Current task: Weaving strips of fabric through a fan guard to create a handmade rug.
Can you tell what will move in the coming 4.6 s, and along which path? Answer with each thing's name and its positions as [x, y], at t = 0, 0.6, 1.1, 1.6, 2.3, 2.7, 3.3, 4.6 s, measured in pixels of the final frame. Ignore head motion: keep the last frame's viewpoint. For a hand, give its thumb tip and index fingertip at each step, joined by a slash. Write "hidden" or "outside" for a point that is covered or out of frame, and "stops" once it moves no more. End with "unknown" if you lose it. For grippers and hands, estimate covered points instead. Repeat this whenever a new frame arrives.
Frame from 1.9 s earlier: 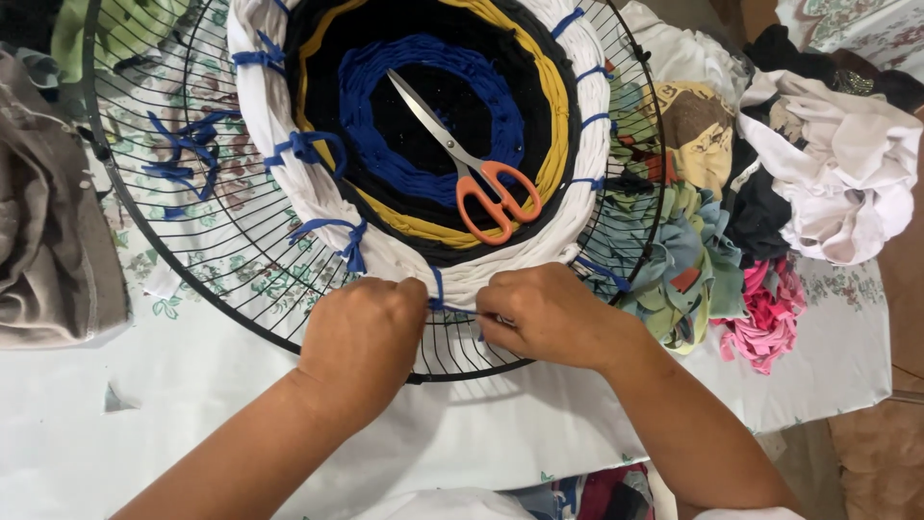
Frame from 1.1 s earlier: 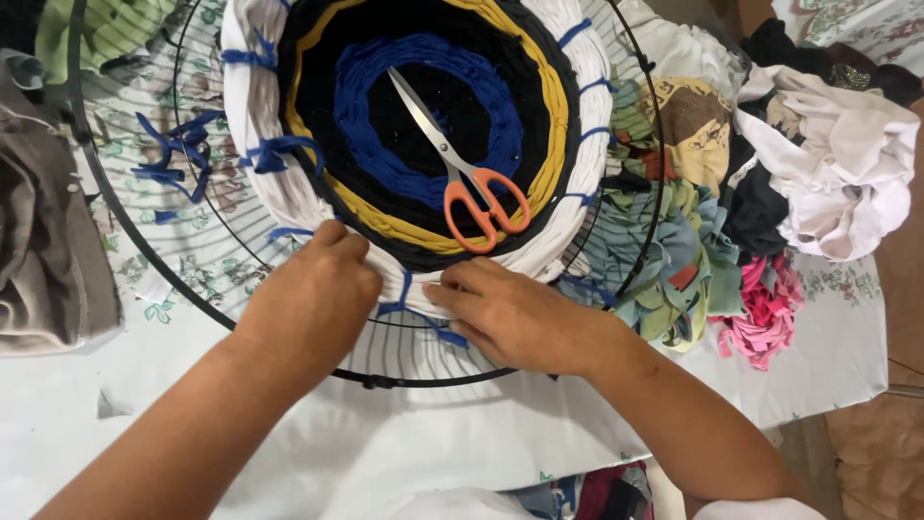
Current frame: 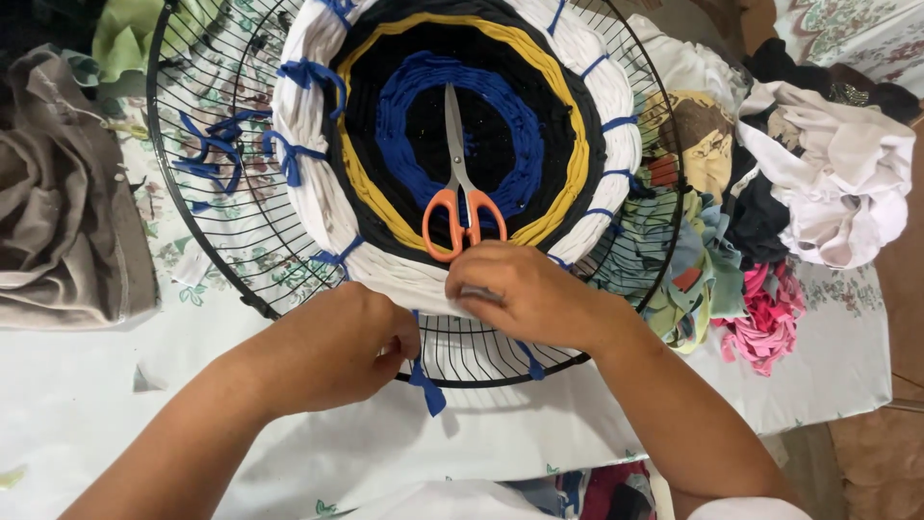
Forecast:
blue fabric strip with wide end: [426, 384] [432, 390] [432, 417] [428, 403] [431, 407] [434, 409] [435, 406] [409, 387]
left hand: [389, 360]/[404, 361] [371, 299]/[353, 305] [310, 240]/[324, 232] [345, 253]/[351, 228] [339, 253]/[339, 208] [347, 255]/[344, 215] [338, 260]/[347, 221] [400, 388]/[406, 368]
right hand: [462, 307]/[457, 295] [433, 377]/[408, 366] [431, 393]/[361, 406] [436, 391]/[421, 383] [430, 390]/[394, 391] [432, 391]/[367, 376] [443, 398]/[426, 383] [412, 367]/[344, 315]

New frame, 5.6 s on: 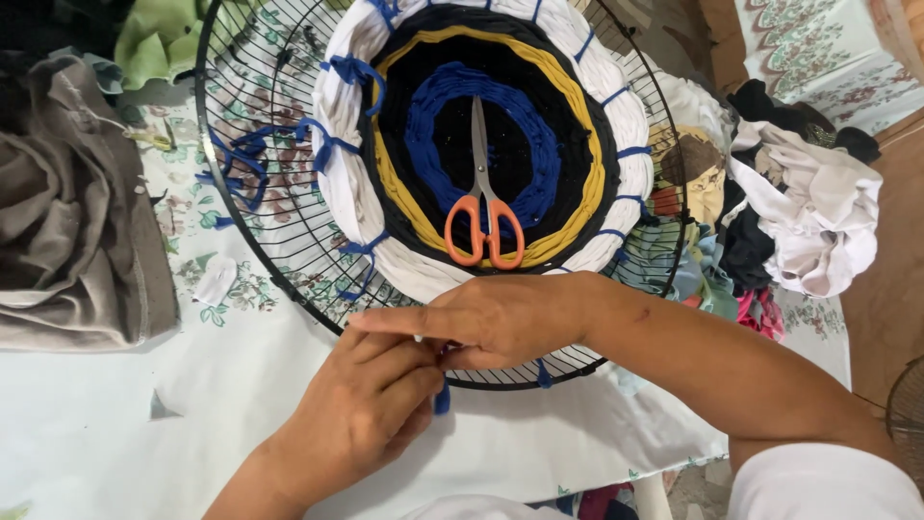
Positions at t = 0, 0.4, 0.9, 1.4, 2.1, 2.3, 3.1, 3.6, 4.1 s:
right hand: [443, 377]/[357, 308] [457, 378]/[440, 353] [453, 379]/[443, 366] [455, 384]/[440, 366] [451, 354]/[434, 327] [443, 356]/[407, 314] [435, 361]/[406, 324] [447, 359]/[418, 324] [442, 360]/[421, 321]

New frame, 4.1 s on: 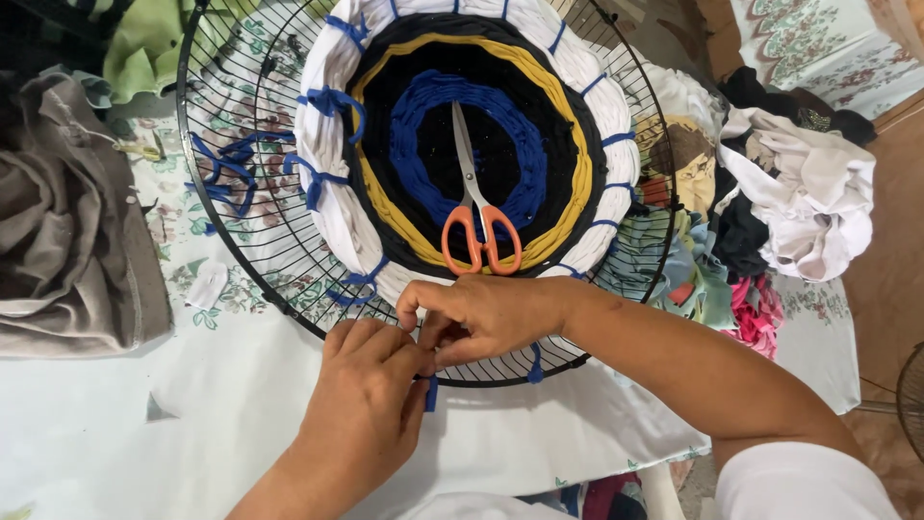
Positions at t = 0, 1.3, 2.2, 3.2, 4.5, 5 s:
left hand: [419, 387]/[430, 367] [424, 396]/[427, 374] [411, 381]/[413, 350] [420, 405]/[428, 379] [421, 407]/[424, 395] [407, 414]/[423, 392]
right hand: [435, 366]/[414, 327] [435, 364]/[398, 322] [427, 366]/[381, 301] [450, 366]/[406, 312] [435, 382]/[314, 332] [442, 380]/[341, 364]

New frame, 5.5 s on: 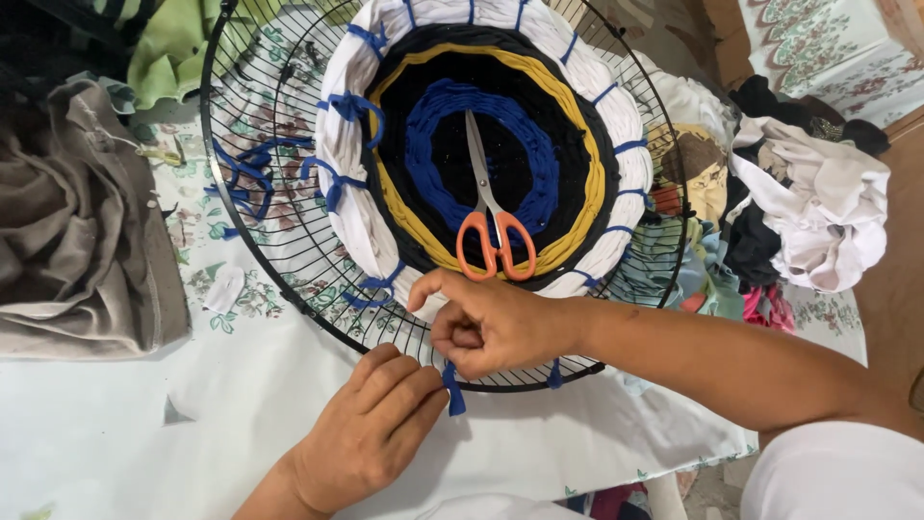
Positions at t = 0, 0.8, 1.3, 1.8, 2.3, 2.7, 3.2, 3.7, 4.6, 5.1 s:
blue fabric strip with wide end: [453, 389] [451, 394] [449, 388] [454, 390] [453, 397] [450, 369] [450, 378] [451, 349] [454, 346] [484, 329]
left hand: [430, 417]/[443, 388] [423, 405]/[434, 374] [431, 400]/[437, 376] [425, 406]/[443, 377] [442, 392]/[441, 368] [440, 391]/[441, 372] [440, 391]/[437, 364] [440, 376]/[435, 364] [473, 293]/[474, 306] [481, 313]/[479, 281]
right hand: [456, 362]/[414, 309] [449, 370]/[361, 344] [453, 378]/[388, 331] [453, 372]/[388, 333] [456, 376]/[395, 375] [453, 362]/[415, 328] [467, 373]/[454, 361] [465, 337]/[465, 329] [494, 298]/[491, 273] [494, 296]/[492, 252]

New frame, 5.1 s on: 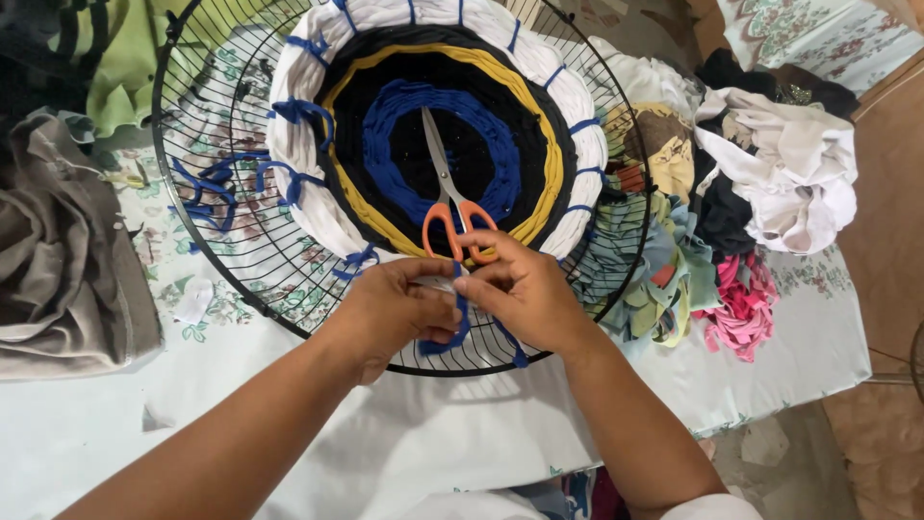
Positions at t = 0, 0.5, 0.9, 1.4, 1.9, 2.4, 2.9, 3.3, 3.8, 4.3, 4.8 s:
orange-handled scissors: [446, 183] [446, 183] [446, 183] [446, 183] [446, 183] [446, 183] [442, 184] [451, 189] [475, 184] [459, 209] [462, 237]
blue fabric strip with wide end: [458, 321] [466, 311] [460, 297] [457, 309] [460, 311] [458, 310] [448, 278] [451, 276] [462, 265] [458, 255] [472, 294]
left hand: [453, 305]/[453, 273] [437, 306]/[430, 309] [456, 282]/[467, 281] [448, 285]/[450, 264] [444, 294]/[448, 264] [454, 302]/[431, 257] [456, 295]/[425, 252] [454, 286]/[435, 226] [460, 273]/[462, 252] [464, 274]/[445, 231] [458, 277]/[473, 287]
right hand: [464, 287]/[461, 242] [477, 294]/[474, 294] [472, 301]/[456, 244] [473, 310]/[461, 299] [471, 310]/[465, 287] [472, 317]/[466, 300] [458, 237]/[468, 196] [450, 240]/[455, 174] [486, 233]/[476, 196] [470, 256]/[461, 221] [478, 302]/[468, 250]

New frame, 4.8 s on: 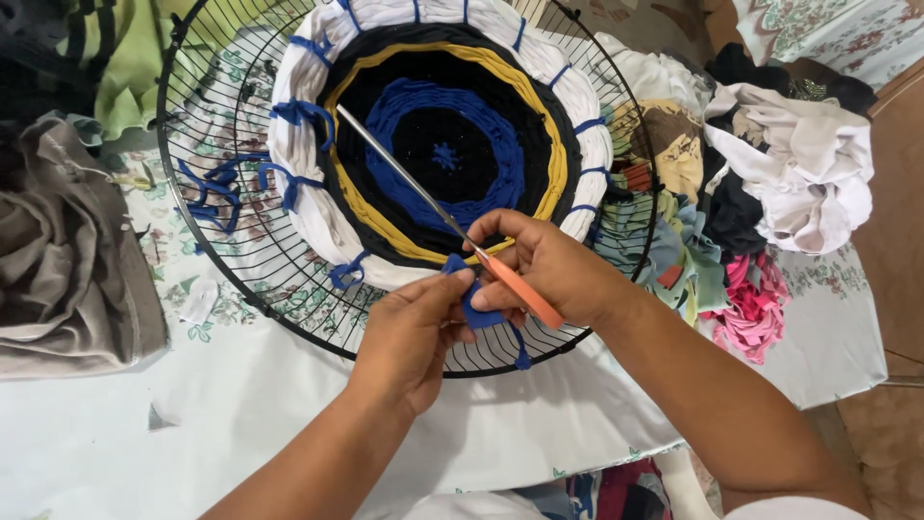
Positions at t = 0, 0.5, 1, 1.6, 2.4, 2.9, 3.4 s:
orange-handled scissors: [462, 235] [487, 238] [488, 240] [487, 231] [504, 230] [588, 267] [598, 277]
blue fabric strip with wide end: [472, 293] [496, 308] [491, 287] [484, 292] [465, 262] [439, 247] [442, 246]
left hand: [458, 276]/[474, 286] [470, 292]/[433, 275] [457, 295]/[441, 274] [500, 298]/[495, 298] [455, 254]/[474, 265] [420, 244]/[444, 237] [425, 242]/[449, 236]
right hand: [478, 301]/[469, 249] [515, 310]/[501, 256] [508, 309]/[496, 260] [506, 292]/[496, 243] [520, 287]/[507, 238] [626, 326]/[583, 269] [637, 336]/[585, 279]

